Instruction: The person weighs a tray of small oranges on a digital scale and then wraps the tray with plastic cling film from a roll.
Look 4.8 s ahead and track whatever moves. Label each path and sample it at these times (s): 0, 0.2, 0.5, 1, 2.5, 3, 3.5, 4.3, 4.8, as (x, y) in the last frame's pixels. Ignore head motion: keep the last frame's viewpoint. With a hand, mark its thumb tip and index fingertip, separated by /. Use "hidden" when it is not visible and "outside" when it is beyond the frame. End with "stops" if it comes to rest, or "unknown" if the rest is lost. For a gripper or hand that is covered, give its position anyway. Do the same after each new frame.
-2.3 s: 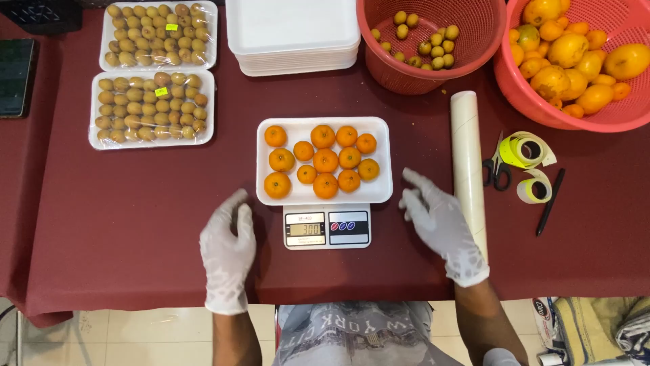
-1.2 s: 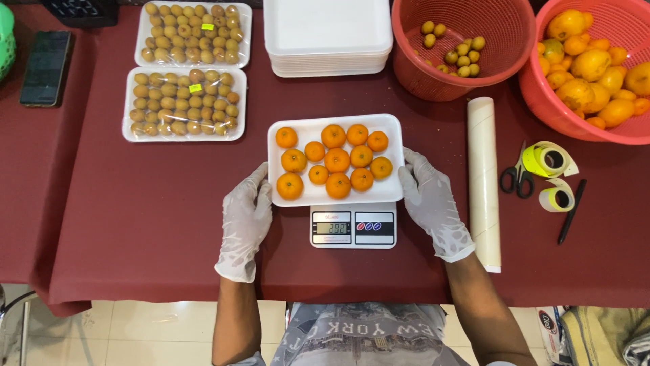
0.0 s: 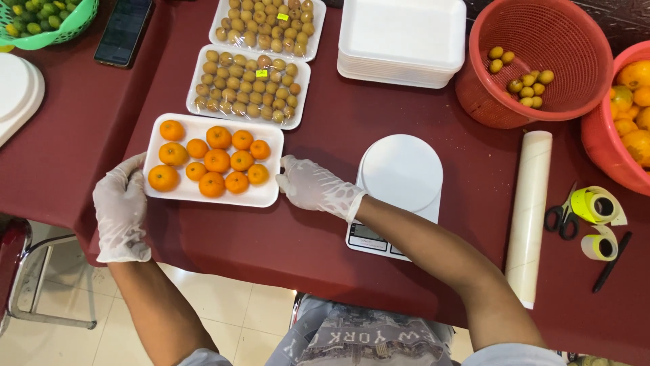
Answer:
roll of cling film: (529, 218) (529, 218) (529, 218) (529, 218) (446, 213) (417, 210) (417, 230) (426, 234) (423, 232)
left hand: (135, 178)/(147, 156) (133, 178)/(147, 158) (139, 171)/(151, 152) (143, 163)/(141, 141) (476, 243)/(463, 200) (483, 247)/(462, 213) (470, 248)/(472, 237) (463, 252)/(462, 229) (458, 247)/(460, 225)
right hand: (279, 176)/(286, 171) (272, 181)/(281, 179) (271, 183)/(281, 182) (302, 187)/(302, 156) (453, 257)/(503, 219) (452, 279)/(474, 228) (545, 210)/(549, 154) (512, 152)/(510, 134) (518, 158)/(511, 124)

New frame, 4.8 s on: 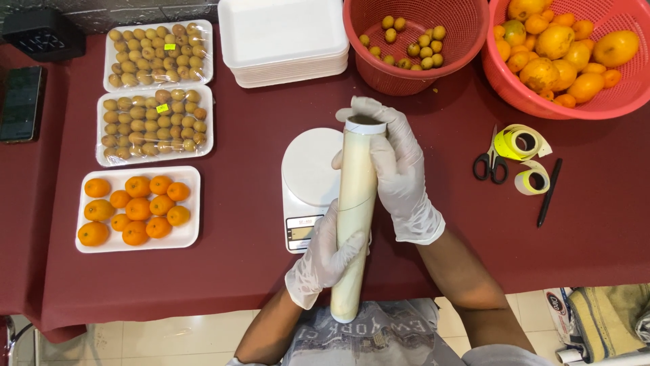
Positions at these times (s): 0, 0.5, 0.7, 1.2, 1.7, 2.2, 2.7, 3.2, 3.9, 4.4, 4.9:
roll of cling film: (354, 219) (351, 212) (352, 214) (346, 213) (345, 213) (344, 211) (355, 183) (351, 187) (350, 188) (344, 186) (340, 183)
left hand: (360, 229)/(364, 206) (358, 230)/(362, 201) (360, 228)/(363, 208) (351, 227)/(362, 205) (351, 225)/(358, 209) (350, 223)/(355, 200) (340, 223)/(368, 205) (347, 225)/(362, 221) (348, 224)/(366, 220) (338, 222)/(360, 224) (333, 214)/(358, 225)
right hand: (373, 132)/(359, 100) (367, 152)/(377, 87) (355, 153)/(372, 91) (360, 162)/(368, 105) (351, 164)/(362, 109) (339, 180)/(360, 120) (379, 167)/(360, 133) (363, 172)/(355, 144) (366, 169)/(348, 150) (358, 181)/(346, 145) (354, 191)/(349, 144)

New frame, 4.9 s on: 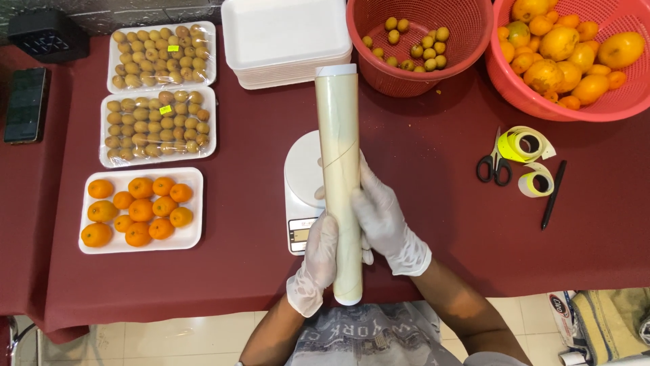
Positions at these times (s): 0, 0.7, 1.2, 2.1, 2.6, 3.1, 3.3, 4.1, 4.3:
roll of cling film: (342, 185) (343, 184) (347, 177) (346, 157) (339, 154) (338, 150) (334, 145) (323, 141) (315, 139)
left hand: (335, 216)/(360, 227) (333, 208)/(357, 218) (329, 207)/(355, 194) (338, 223)/(362, 221) (336, 216)/(360, 217) (332, 215)/(362, 222) (321, 201)/(350, 208) (319, 212)/(352, 205) (320, 214)/(350, 201)
right hand: (356, 193)/(352, 145) (342, 200)/(362, 149) (363, 194)/(335, 180) (356, 191)/(343, 158) (361, 192)/(347, 157) (353, 201)/(349, 162) (335, 227)/(355, 173) (340, 237)/(354, 177) (334, 241)/(357, 174)

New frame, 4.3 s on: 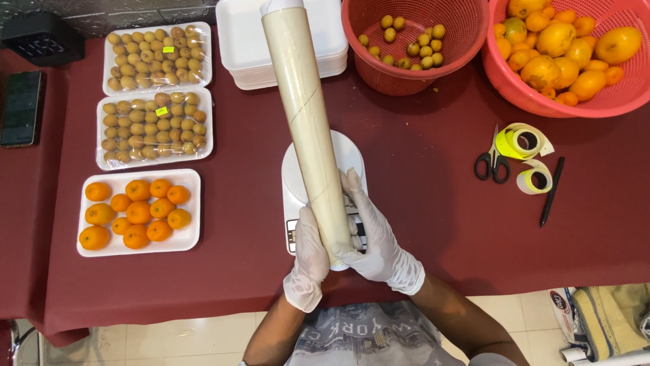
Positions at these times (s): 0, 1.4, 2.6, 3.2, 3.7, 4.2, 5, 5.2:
roll of cling film: (312, 139) (353, 162) (331, 220) (336, 221) stops
left hand: (318, 215)/(348, 201) (342, 233)/(348, 211) (328, 211)/(295, 151) (333, 219)/(295, 162) (337, 225)/(301, 165) (337, 223)/(301, 163) (349, 221)/(294, 162) (348, 224)/(295, 162)
right hand: (332, 241)/(355, 174) (360, 93)/(369, 48) (327, 216)/(312, 158) (353, 184)/(357, 184) (352, 187)/(358, 188) (367, 187)/(365, 197) (390, 199)/(390, 205) (394, 200)/(392, 215)

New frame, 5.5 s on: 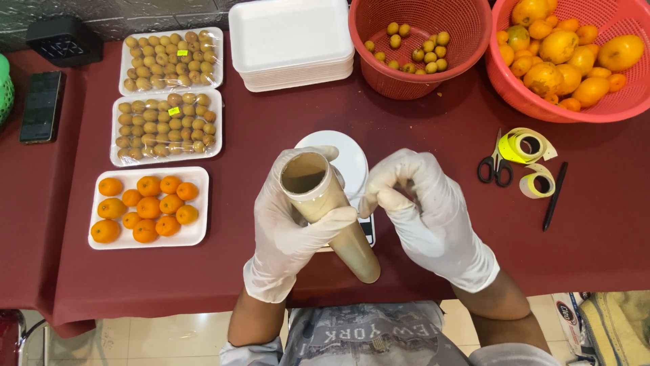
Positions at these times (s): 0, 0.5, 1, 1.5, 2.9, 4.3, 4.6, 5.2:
roll of cling film: (333, 217) (331, 215) (329, 210) (324, 208) (335, 196) (308, 189) (306, 191) (300, 186)
left hand: (355, 214)/(325, 164) (351, 208)/(318, 160) (333, 190)/(310, 142) (327, 186)/(305, 140) (353, 232)/(334, 178) (331, 213)/(283, 151) (325, 211)/(276, 150) (319, 209)/(270, 150)
right hand: (383, 193)/(377, 192) (357, 211)/(351, 198) (367, 203)/(358, 202) (356, 228)/(347, 181) (358, 229)/(356, 202) (345, 244)/(341, 231) (350, 246)/(347, 240) (347, 259)/(340, 230)

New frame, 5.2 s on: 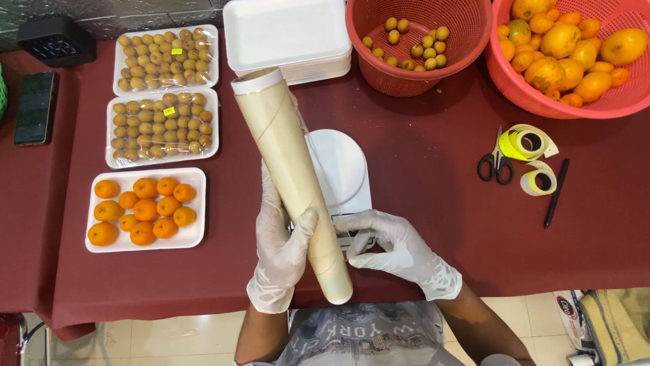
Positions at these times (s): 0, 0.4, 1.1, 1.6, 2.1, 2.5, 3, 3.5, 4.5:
roll of cling film: (298, 189) (299, 188) (295, 181) (307, 197) (304, 205) (286, 206) (296, 208) (311, 201) (308, 194)
left hand: (317, 212)/(267, 153) (315, 209)/(264, 151) (316, 208)/(255, 149) (309, 235)/(276, 172) (304, 234)/(285, 182) (291, 227)/(265, 184) (301, 236)/(286, 190) (314, 238)/(298, 189) (328, 235)/(304, 175)
right hand: (346, 262)/(339, 233) (348, 255)/(343, 251) (353, 256)/(347, 247) (374, 225)/(347, 188) (364, 179)/(376, 170) (377, 193)/(378, 185) (378, 189)/(381, 182) (343, 221)/(323, 210) (304, 243)/(293, 204)

